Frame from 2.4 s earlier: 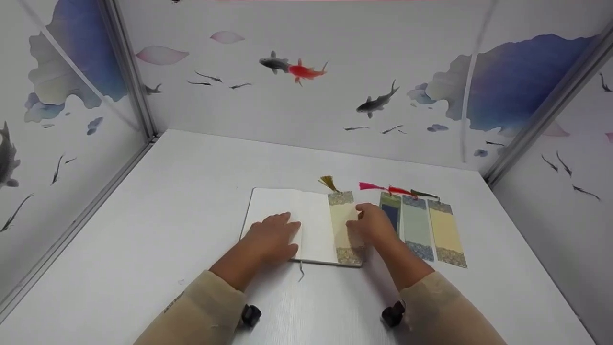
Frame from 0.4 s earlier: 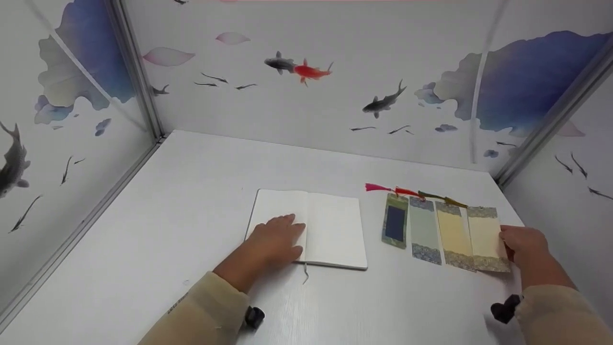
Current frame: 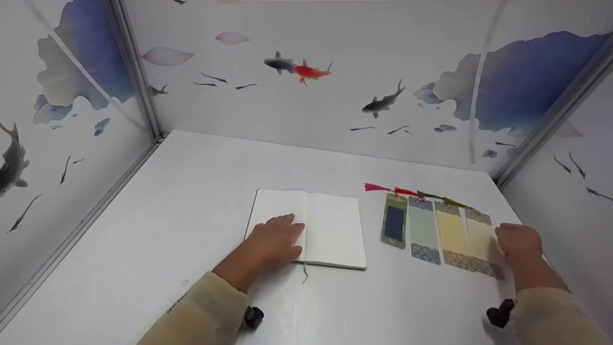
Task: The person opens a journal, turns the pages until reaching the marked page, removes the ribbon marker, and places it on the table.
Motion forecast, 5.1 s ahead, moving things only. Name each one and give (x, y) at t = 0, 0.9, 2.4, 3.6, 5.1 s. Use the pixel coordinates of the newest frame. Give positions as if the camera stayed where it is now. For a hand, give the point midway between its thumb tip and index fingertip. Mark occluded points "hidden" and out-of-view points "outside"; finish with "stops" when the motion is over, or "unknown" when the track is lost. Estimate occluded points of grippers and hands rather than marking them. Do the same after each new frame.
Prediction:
gray-green journal with blank pages: (306, 228) (306, 228) (308, 224) (326, 226) (335, 229)
left hand: (305, 234) (297, 228) (289, 199) (334, 211) (335, 234)
right hand: (503, 228) (425, 207) (362, 212) (332, 201) (347, 238)

